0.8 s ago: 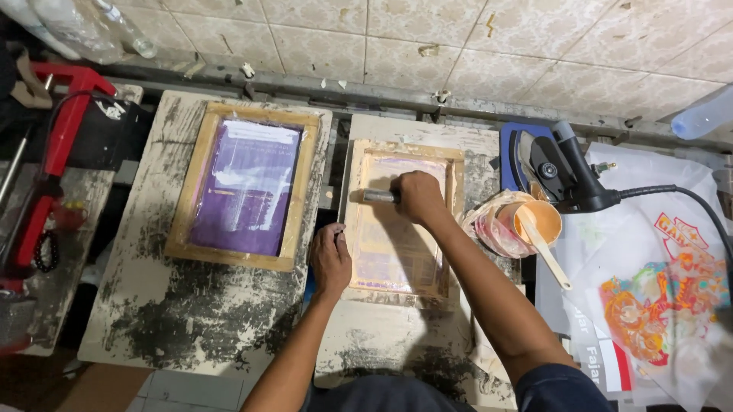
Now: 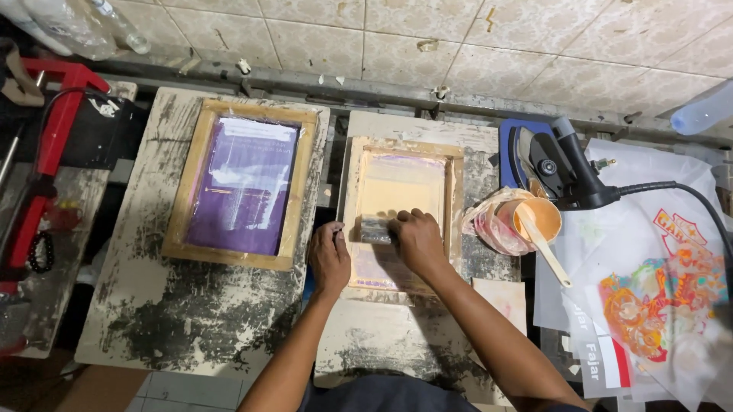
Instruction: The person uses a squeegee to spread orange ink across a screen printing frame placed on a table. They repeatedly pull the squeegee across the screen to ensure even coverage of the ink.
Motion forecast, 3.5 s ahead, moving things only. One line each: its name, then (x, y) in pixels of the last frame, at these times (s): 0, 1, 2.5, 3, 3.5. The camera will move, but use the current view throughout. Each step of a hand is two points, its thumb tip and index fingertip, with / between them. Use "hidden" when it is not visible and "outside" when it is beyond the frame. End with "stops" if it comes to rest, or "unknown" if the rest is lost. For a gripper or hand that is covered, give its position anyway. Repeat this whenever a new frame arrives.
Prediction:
small ink squeegee: (380, 230) (382, 195) (381, 205) (380, 176) (387, 229)
right hand: (396, 235)/(396, 238) (403, 209)/(400, 201) (393, 214)/(395, 214) (402, 185)/(400, 177) (405, 246)/(404, 238)

